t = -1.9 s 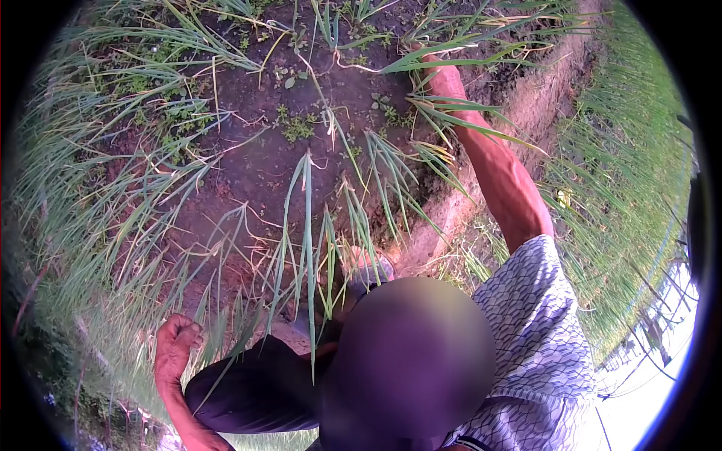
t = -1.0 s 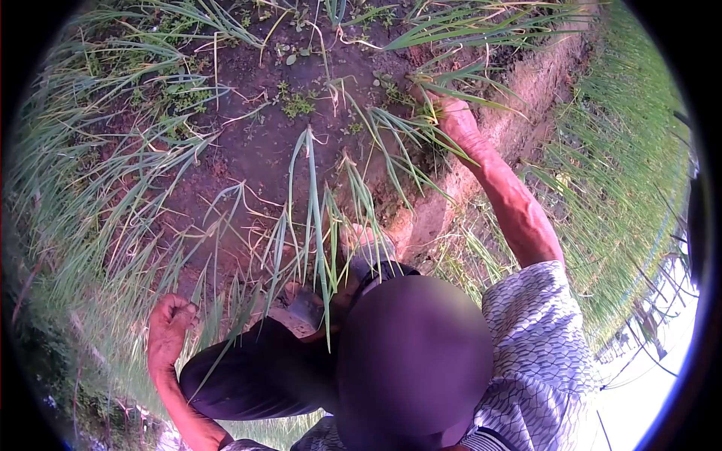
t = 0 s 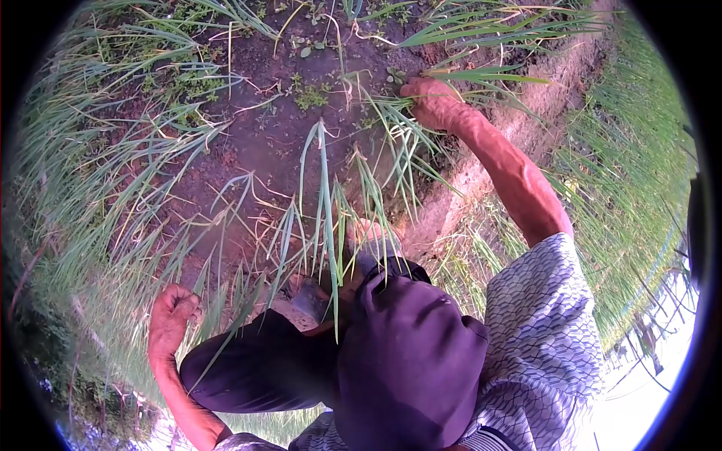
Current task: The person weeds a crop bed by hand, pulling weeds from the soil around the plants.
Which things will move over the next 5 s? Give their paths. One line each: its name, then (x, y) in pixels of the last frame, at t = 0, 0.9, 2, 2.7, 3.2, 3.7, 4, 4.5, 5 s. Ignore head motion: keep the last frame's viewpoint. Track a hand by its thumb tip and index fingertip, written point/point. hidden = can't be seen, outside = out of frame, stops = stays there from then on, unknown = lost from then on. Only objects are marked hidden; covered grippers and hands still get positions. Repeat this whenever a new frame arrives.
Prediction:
right hand: (416, 108)/(404, 97) (401, 88)/(396, 78) (399, 122)/(392, 108) (375, 88)/(374, 75) (371, 86)/(371, 70) (364, 107)/(364, 91) (368, 103)/(365, 95) (371, 119)/(364, 112) (360, 125)/(344, 115)

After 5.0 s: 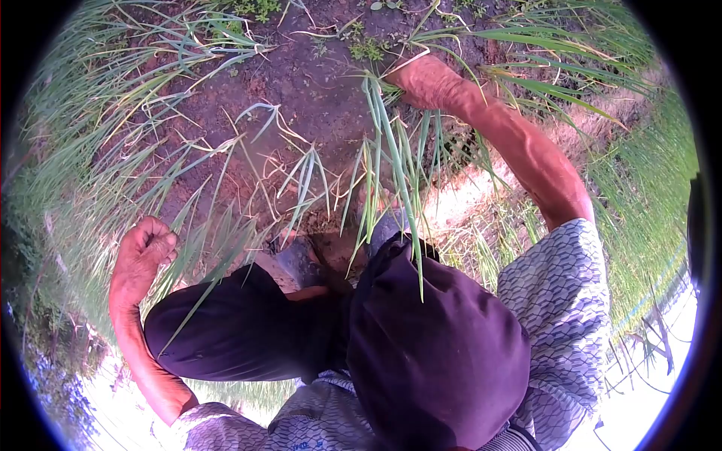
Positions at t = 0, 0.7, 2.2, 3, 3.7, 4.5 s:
small leafy weed clump: (367, 48) (367, 48) (331, 51) hidden hidden hidden
left hand: (171, 238)/(169, 243) (172, 239)/(169, 244) (164, 250)/(162, 253) (161, 258)/(160, 261) (160, 276)/(159, 276) (158, 278)/(155, 279)
right hand: (409, 92)/(396, 77) (414, 96)/(405, 85) (348, 59)/(342, 50) (318, 89)/(306, 82) (327, 55)/(319, 49) (366, 45)/(363, 37)

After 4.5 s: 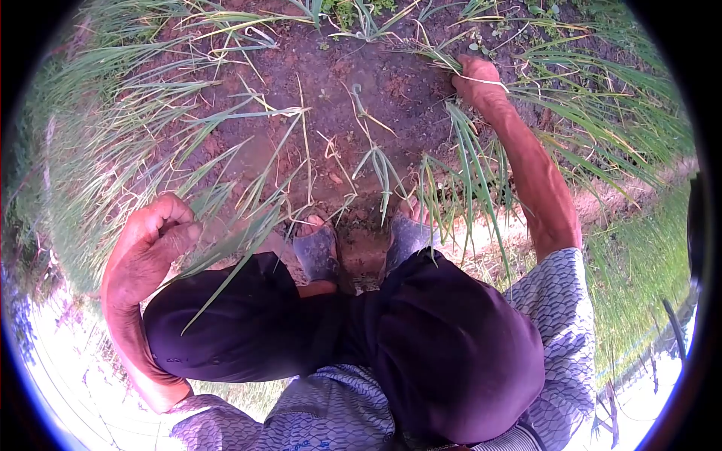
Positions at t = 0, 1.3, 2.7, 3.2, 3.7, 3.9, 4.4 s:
right hand: (456, 77)/(455, 68) (378, 121)/(365, 118) (421, 130)/(416, 124) (433, 164)/(429, 152) (448, 107)/(451, 112) (441, 134)/(438, 124) (453, 171)/(453, 166)

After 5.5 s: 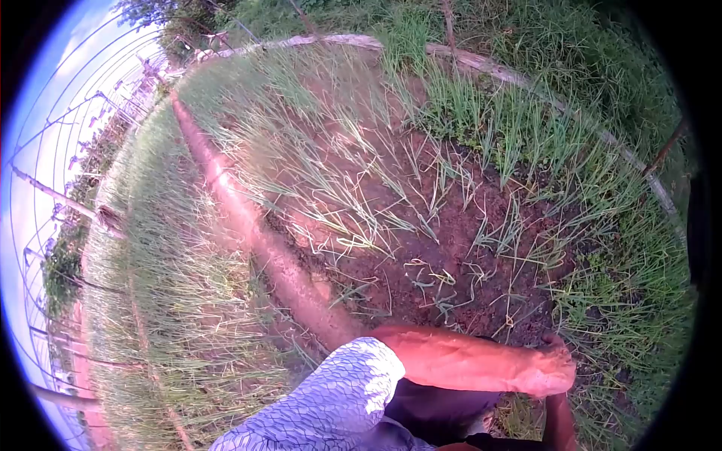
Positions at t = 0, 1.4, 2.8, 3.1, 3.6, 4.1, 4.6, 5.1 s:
left hand: (539, 396)/(545, 392) (567, 357)/(561, 355) (573, 333)/(567, 331) (544, 319)/(544, 317) (541, 312)/(541, 304) (550, 313)/(548, 310) (554, 322)/(556, 318) (562, 323)/(559, 321)
right hand: (541, 349)/(545, 342) (551, 395)/(548, 391) (613, 377)/(611, 372) (600, 394)/(601, 387) outside unknown

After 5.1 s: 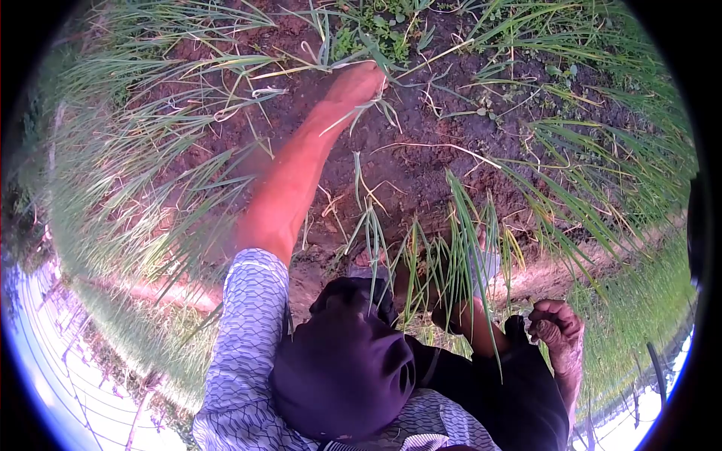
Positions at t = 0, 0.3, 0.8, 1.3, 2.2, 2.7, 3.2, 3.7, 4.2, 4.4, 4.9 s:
bunch of leafy green weeds: (347, 43) (348, 46) (343, 44) (325, 33) (337, 41) (342, 43) (351, 33) (356, 26) (341, 13) (328, 12) (350, 19)
left hand: (384, 80)/(381, 80) (360, 67)/(361, 64) (366, 73)/(357, 62) (332, 38)/(321, 37) (323, 53)/(321, 46) (334, 66)/(330, 55) (346, 51)/(341, 46) (359, 51)/(355, 51) (337, 33)/(336, 32) (327, 25)/(319, 19) (339, 31)/(335, 27)

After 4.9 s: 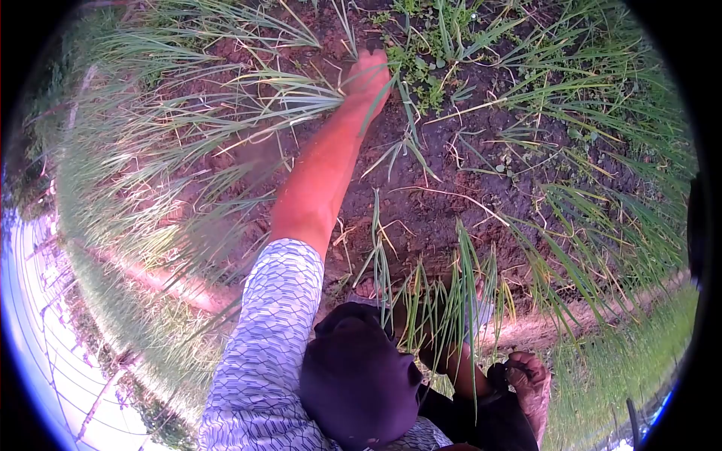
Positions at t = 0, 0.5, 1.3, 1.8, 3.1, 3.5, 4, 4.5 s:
bunch of leafy green weeds: (394, 56) (403, 49) (409, 53) (390, 52) (412, 69) (383, 53) (428, 53) (415, 50)
left hand: (381, 67)/(377, 61) (394, 60)/(390, 46) (410, 62)/(404, 56) (401, 65)/(393, 63) (412, 78)/(404, 71) (403, 69)/(398, 65) (422, 72)/(414, 63) (412, 67)/(404, 58)

